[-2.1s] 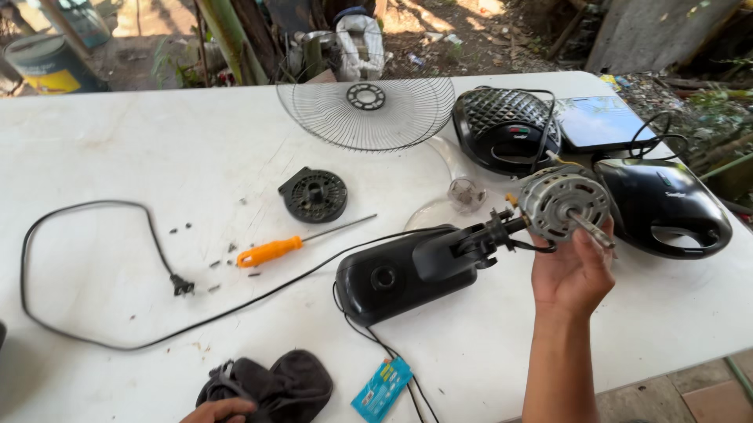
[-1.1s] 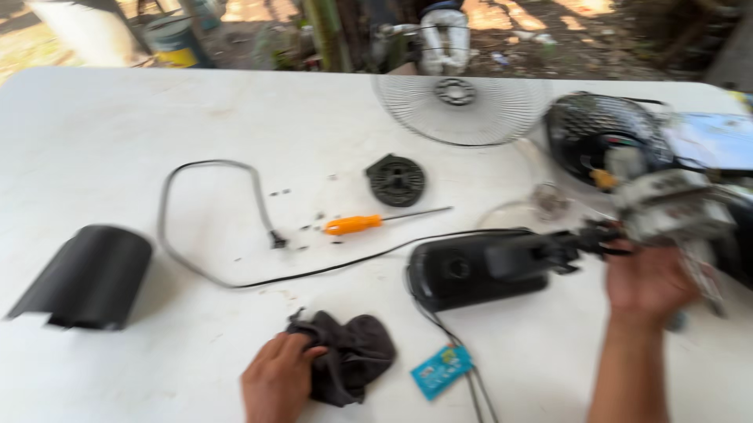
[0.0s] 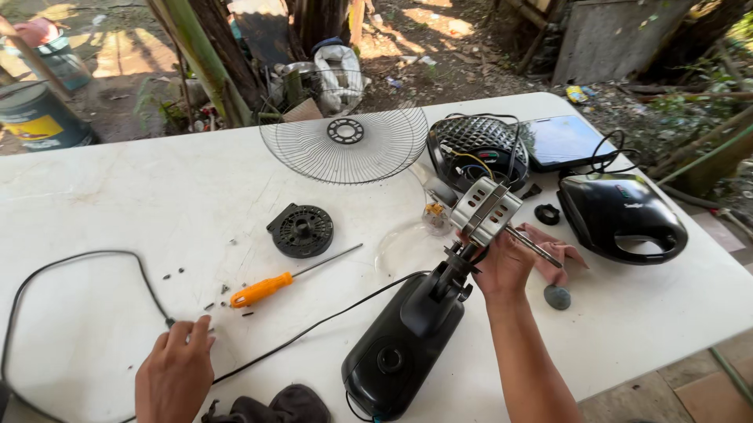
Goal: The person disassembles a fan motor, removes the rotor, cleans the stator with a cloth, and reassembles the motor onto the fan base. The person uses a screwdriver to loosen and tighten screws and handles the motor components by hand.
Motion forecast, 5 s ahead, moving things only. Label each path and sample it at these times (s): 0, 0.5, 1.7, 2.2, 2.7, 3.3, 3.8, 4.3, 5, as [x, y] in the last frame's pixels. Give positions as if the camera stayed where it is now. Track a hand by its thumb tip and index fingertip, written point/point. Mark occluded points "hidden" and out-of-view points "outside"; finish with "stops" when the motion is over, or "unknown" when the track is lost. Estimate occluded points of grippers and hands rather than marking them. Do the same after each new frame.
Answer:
silver fan motor: [485, 211] [481, 211] [487, 208] [487, 206] [487, 206] [487, 207] [489, 204] [519, 201] [504, 206]
black fan base with neck: [402, 343] [402, 342] [425, 338] [423, 331] [425, 332] [423, 334] [422, 334] [416, 325] [390, 326]
left hand: [208, 342]/[205, 329] [210, 331]/[211, 327] [462, 216]/[458, 218] [460, 231]/[462, 215] [459, 229]/[462, 214] [455, 228]/[459, 216] [443, 244]/[453, 232] [360, 342]/[353, 319] [508, 262]/[473, 188]
right hand: [509, 230]/[491, 204] [502, 229]/[488, 204] [502, 227]/[486, 197] [504, 226]/[491, 194] [507, 226]/[494, 195] [507, 227]/[495, 197] [512, 229]/[501, 196] [537, 231]/[526, 207] [523, 232]/[519, 189]

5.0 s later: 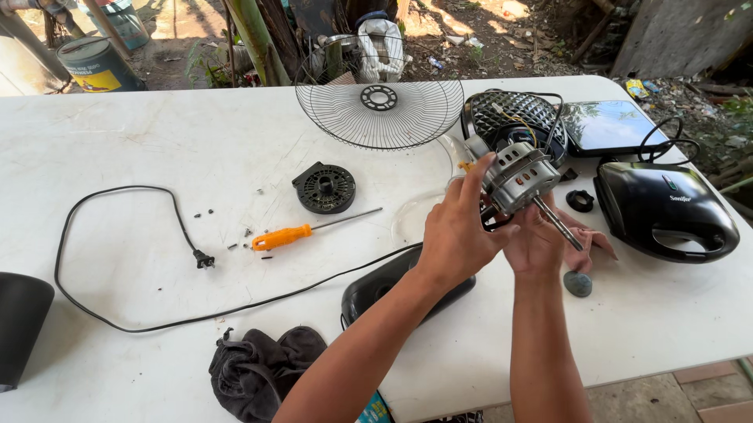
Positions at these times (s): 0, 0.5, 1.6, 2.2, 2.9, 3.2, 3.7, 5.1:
silver fan motor: [519, 177] [537, 198] [553, 213] [580, 214] [558, 216] [559, 211] [576, 214] [559, 220]
black fan base with neck: [394, 288] [397, 268] [394, 271] [427, 266] [410, 270] stops
dark gray cloth: [261, 370] [261, 370] [261, 370] [288, 366] [529, 182] [505, 206] [227, 269] [238, 361]
left hand: [515, 231]/[487, 153] [523, 237]/[511, 166] [500, 252]/[468, 169] [233, 371]/[220, 365] [532, 189]/[528, 167] [495, 193]/[503, 185] [158, 249]/[150, 291] [472, 236]/[474, 225]
right hand: [536, 206]/[538, 165] [544, 237]/[572, 193] [546, 240]/[528, 197] [548, 235]/[527, 202] [550, 243]/[541, 197] [553, 244]/[534, 204] [556, 261]/[539, 226] [546, 243]/[530, 196]

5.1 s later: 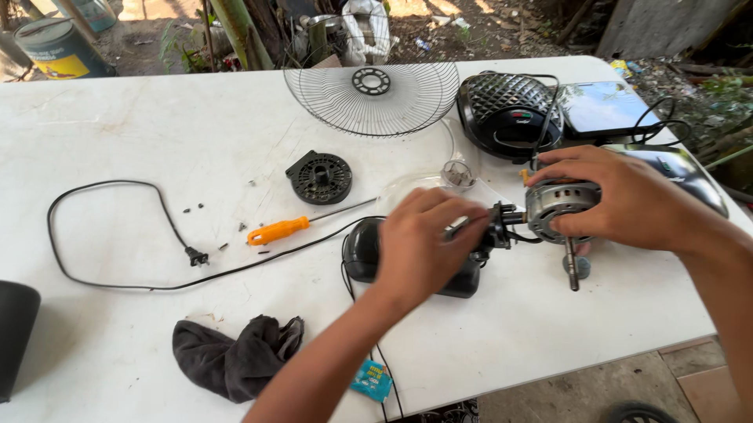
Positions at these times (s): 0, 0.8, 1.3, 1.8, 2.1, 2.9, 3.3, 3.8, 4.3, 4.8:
black fan base with neck: [406, 258] [406, 258] [406, 259] [415, 281] [416, 288] [411, 289] [409, 289] [408, 282] [409, 282] [414, 283]
dark gray cloth: [235, 356] [235, 356] [235, 356] [235, 356] [235, 356] [239, 365] [272, 350] stops
orange-handled screwdriver: [296, 224] [296, 224] [296, 224] [296, 224] [296, 224] [296, 224] [300, 229] [285, 193] [456, 82] [477, 77]
left hand: [476, 225]/[478, 214] [531, 197]/[524, 174] [525, 202]/[523, 187] [524, 201]/[530, 189] [416, 201]/[421, 189] [253, 362]/[244, 355] [289, 249]/[270, 231] [277, 191]/[261, 183] outside/[417, 18] outside/[446, 10]
right hand: [548, 230]/[532, 183] [544, 228]/[528, 177] [534, 214]/[541, 187] [549, 216]/[554, 190] [556, 216]/[558, 191] [559, 223]/[560, 199] [553, 226]/[558, 204] [543, 227]/[553, 215] [540, 228]/[560, 219] [538, 229]/[559, 219]

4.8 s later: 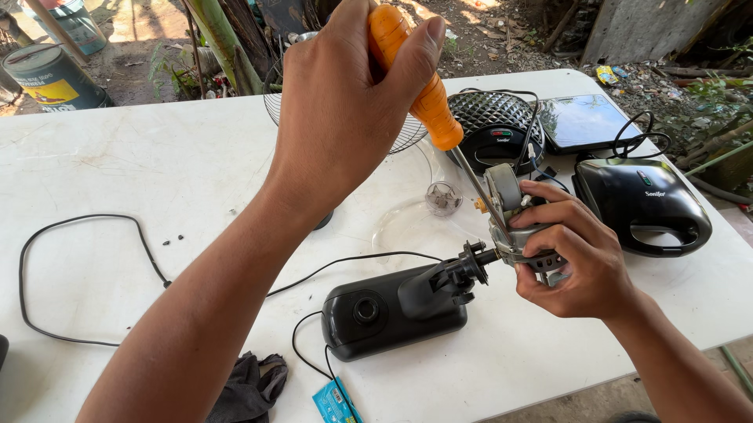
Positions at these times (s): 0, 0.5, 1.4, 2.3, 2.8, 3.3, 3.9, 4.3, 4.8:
orange-handled screwdriver: [438, 118] [433, 114] [431, 112] [422, 117] [423, 115] [424, 119] [453, 107] [446, 106] [439, 106]
left hand: [436, 36]/[400, 54] [427, 32]/[396, 43] [422, 28]/[395, 50] [409, 35]/[385, 73] [412, 39]/[383, 75] [411, 40]/[385, 69] [463, 29]/[427, 12] [450, 37]/[413, 29] [457, 44]/[403, 8]

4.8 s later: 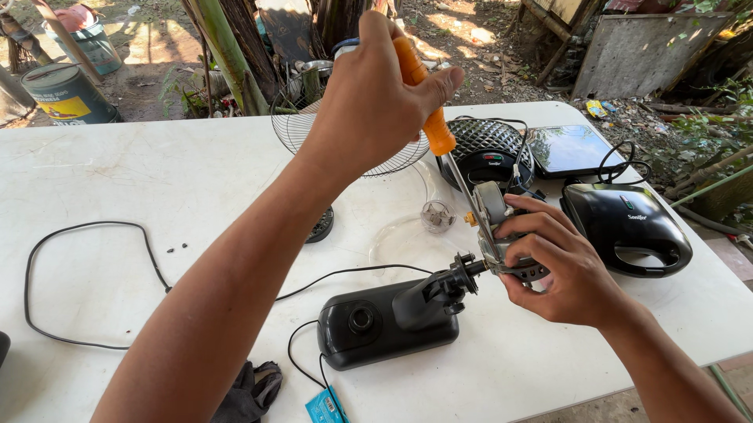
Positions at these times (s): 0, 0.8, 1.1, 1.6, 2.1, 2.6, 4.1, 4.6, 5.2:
left hand: [453, 77]/[406, 44] [438, 67]/[423, 49] [426, 55]/[426, 27] [446, 72]/[425, 35] [433, 59]/[414, 56] [435, 66]/[398, 80] [451, 74]/[432, 34] [435, 77]/[427, 56] [444, 76]/[418, 46]

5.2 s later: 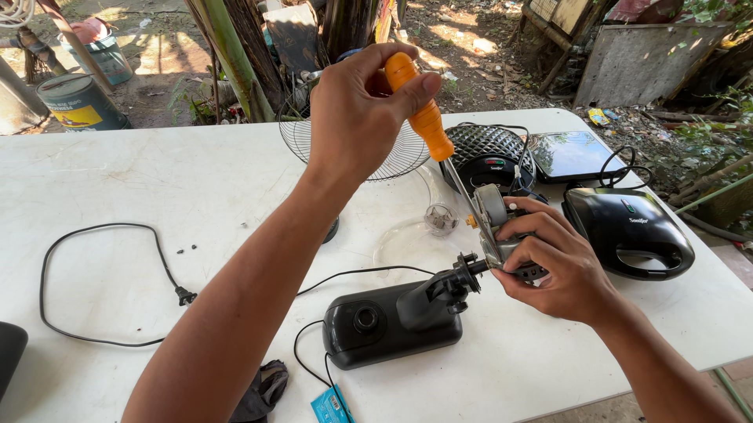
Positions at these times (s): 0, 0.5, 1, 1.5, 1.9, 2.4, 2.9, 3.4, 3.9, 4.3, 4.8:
silver fan motor: [514, 247] [514, 248] [514, 248] [513, 246] [512, 244] [517, 247] [519, 257] [528, 263] [542, 269] [548, 289] [552, 335]
black fan base with neck: [392, 324] [392, 324] [392, 324] [392, 324] [392, 324] [396, 320] [394, 310] [399, 298] [392, 301] [405, 293] [428, 298]
orange-handled screwdriver: [433, 135] [433, 135] [430, 136] [431, 135] [355, 120] [331, 334] [318, 322] [332, 295] [323, 331] [340, 312] [369, 301]
left hand: [438, 81]/[414, 54] [422, 84]/[411, 48] [427, 107]/[401, 47] [412, 108]/[414, 60] [351, 65]/[352, 38] [383, 358]/[379, 290] [366, 331]/[380, 274] [361, 309]/[390, 268] [351, 326]/[371, 292] [360, 312]/[383, 275] [391, 297]/[409, 264]
right hand: [495, 270]/[519, 269] [494, 272]/[524, 255] [493, 272]/[524, 254] [494, 272]/[524, 253] [491, 274]/[518, 252] [527, 262]/[511, 218] [587, 251]/[540, 224] [588, 253]/[554, 240] [451, 320]/[454, 279] [444, 325]/[455, 269] [432, 327]/[452, 288]

